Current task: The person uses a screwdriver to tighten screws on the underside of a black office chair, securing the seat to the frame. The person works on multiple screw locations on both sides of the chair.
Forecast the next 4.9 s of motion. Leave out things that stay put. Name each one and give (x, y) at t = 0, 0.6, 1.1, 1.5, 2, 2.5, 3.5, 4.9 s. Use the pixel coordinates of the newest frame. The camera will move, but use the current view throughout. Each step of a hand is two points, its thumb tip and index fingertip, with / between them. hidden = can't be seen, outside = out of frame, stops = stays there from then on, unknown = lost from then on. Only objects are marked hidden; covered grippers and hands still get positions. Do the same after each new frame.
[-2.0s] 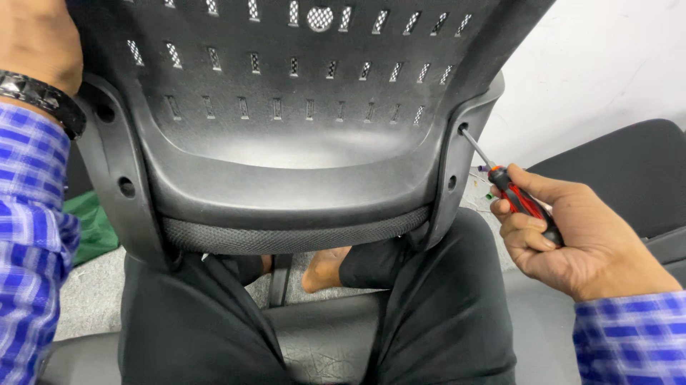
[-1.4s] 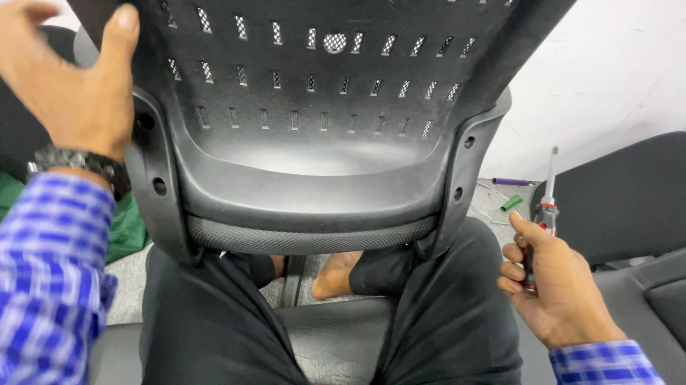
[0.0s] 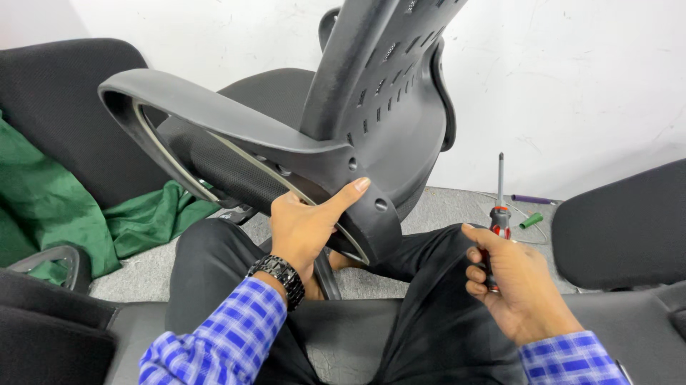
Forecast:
black office chair with perforated backrest: (359, 123) (364, 120) (370, 122) (353, 125) (368, 129) (372, 139) stops
red and black screwdriver: (499, 220) (483, 225) (467, 226) (416, 204) (359, 238) (389, 242) (403, 249) (401, 261)
left hand: (361, 187)/(337, 205) (377, 183)/(361, 188) (358, 179)/(342, 184) (315, 163)/(301, 165) (215, 135)/(227, 182) (296, 182)/(204, 161) (292, 217)/(174, 146) (297, 215)/(175, 151)
right hand: (469, 229)/(482, 244) (455, 236)/(473, 251) (439, 233)/(442, 246) (394, 209)/(395, 229) (339, 252)/(323, 259) (363, 259)/(353, 268) (375, 260)/(374, 269) (377, 269)/(392, 299)

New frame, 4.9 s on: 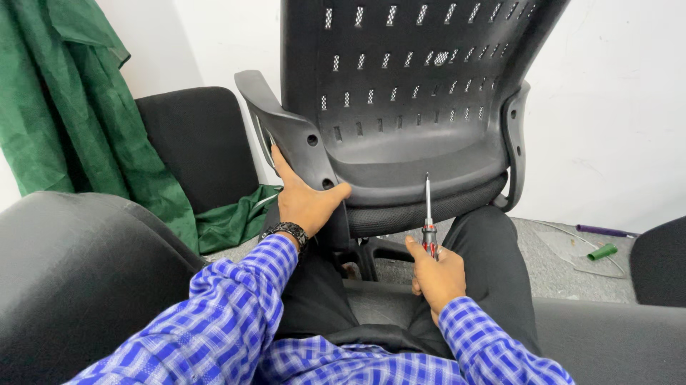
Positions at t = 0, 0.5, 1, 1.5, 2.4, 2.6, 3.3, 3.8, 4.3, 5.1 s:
red and black screwdriver: (429, 232) (427, 232) (429, 231) (437, 228) outside outside (631, 280) (560, 205) (538, 194) (478, 197)
brass screw: hidden hidden hidden hidden outside outside (595, 269) (564, 177) (521, 172) (445, 187)
left hand: (345, 190)/(267, 143) (344, 190)/(267, 145) (346, 190)/(268, 144) (325, 144)/(313, 172) (322, 126)/(322, 162) (314, 122)/(321, 154) (318, 130)/(325, 139) (330, 139)/(333, 165) (325, 140)/(333, 161) (296, 131)/(304, 148)
right hand: (409, 240)/(421, 263) (408, 239)/(419, 263) (408, 239)/(420, 261) (419, 224)/(423, 252) (643, 375)/outside outside (613, 273)/(600, 272) (577, 167)/(558, 188) (537, 166)/(525, 176) (460, 192)/(444, 196)

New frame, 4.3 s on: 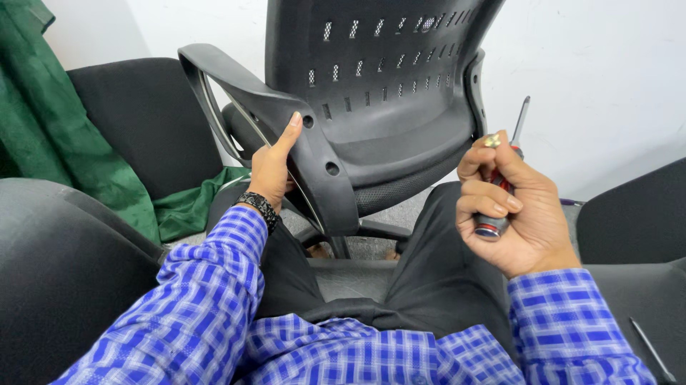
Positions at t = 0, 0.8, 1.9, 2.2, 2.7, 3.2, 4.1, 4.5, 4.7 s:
black office chair with perforated backrest: (375, 110) (366, 111) (373, 107) (376, 109) (377, 110) (379, 108) (382, 110) (384, 108) (391, 105)
red and black screwdriver: (508, 163) (452, 168) (424, 166) (424, 171) (417, 178) (414, 181) (402, 176) (395, 176) (391, 156)
brass screw: (492, 141) (420, 160) (380, 166) (382, 172) (375, 181) (373, 184) hidden hidden hidden
left hand: (295, 118)/(305, 141) (264, 110)/(274, 129) (286, 127)/(268, 162) (317, 153)/(257, 157) (319, 148)/(288, 170) (320, 147)/(288, 165) (277, 113)/(290, 148) (281, 109)/(285, 138) (293, 111)/(296, 140)
right hand: (507, 135)/(496, 145) (434, 164)/(418, 169) (394, 171)/(379, 159) (394, 177)/(384, 168) (387, 183)/(375, 178) (383, 187)/(374, 181) (369, 186)/(362, 186) (358, 189)/(353, 188) (344, 168)/(353, 167)

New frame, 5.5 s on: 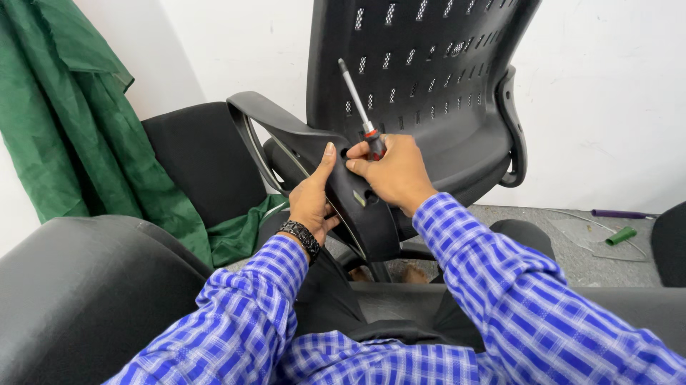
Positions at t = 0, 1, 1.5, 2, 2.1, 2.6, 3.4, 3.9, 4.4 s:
red and black screwdriver: (372, 137) (410, 276) (376, 313) (374, 316) (373, 315) (383, 297) (389, 137) (358, 133) (348, 143)
brass screw: (359, 199) hidden hidden hidden hidden hidden (348, 154) hidden hidden
right hand: (346, 162)/(351, 154) (390, 301)/(404, 307) (377, 331)/(382, 330) (372, 333)/(389, 324) (373, 333)/(391, 325) (386, 319)/(398, 319) (352, 161)/(359, 158) (337, 158)/(345, 148) (346, 157)/(344, 152)

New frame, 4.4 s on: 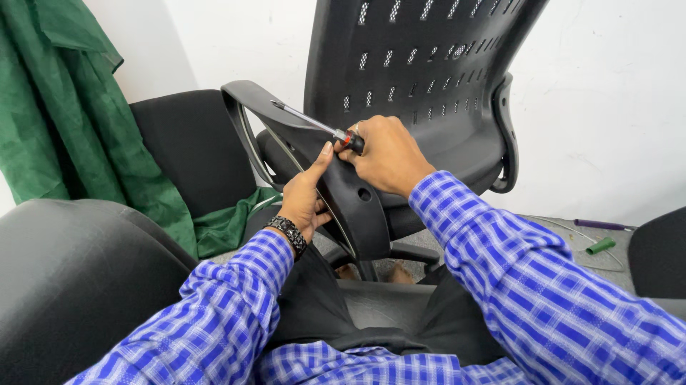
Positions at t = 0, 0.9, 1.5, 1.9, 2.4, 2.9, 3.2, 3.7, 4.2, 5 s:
red and black screwdriver: (348, 140) (373, 131) (368, 135) (369, 137) (364, 134) (378, 145) (395, 164) (402, 194) (386, 192) (385, 191)
left hand: (328, 148)/(335, 166) (327, 147)/(331, 166) (328, 146)/(330, 164) (309, 137)/(326, 160) stops
right hand: (346, 155)/(344, 149) (342, 150)/(346, 151) (340, 147)/(344, 135) (341, 148)/(346, 143) (338, 149)/(347, 141) (340, 151)/(352, 159) (375, 154)/(388, 157) (399, 211)/(408, 191) (383, 208)/(393, 186) (381, 205)/(393, 185)

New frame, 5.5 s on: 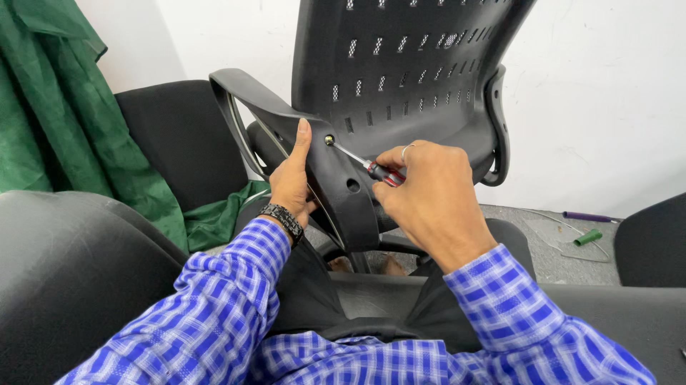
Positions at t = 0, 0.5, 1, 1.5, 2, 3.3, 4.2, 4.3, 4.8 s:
left hand: (305, 123)/(319, 151) (305, 122)/(316, 149) (305, 123)/(312, 149) (308, 124)/(314, 144) (310, 121)/(309, 141) (310, 119)/(325, 128) (313, 129)/(330, 133) stops
right hand: (383, 182)/(380, 157) (385, 170)/(388, 164) (388, 176)/(398, 174) (380, 180)/(393, 178) (382, 161)/(389, 189) (384, 160)/(397, 179) (386, 186)/(399, 176) (386, 176)/(403, 166) (384, 178)/(407, 168)

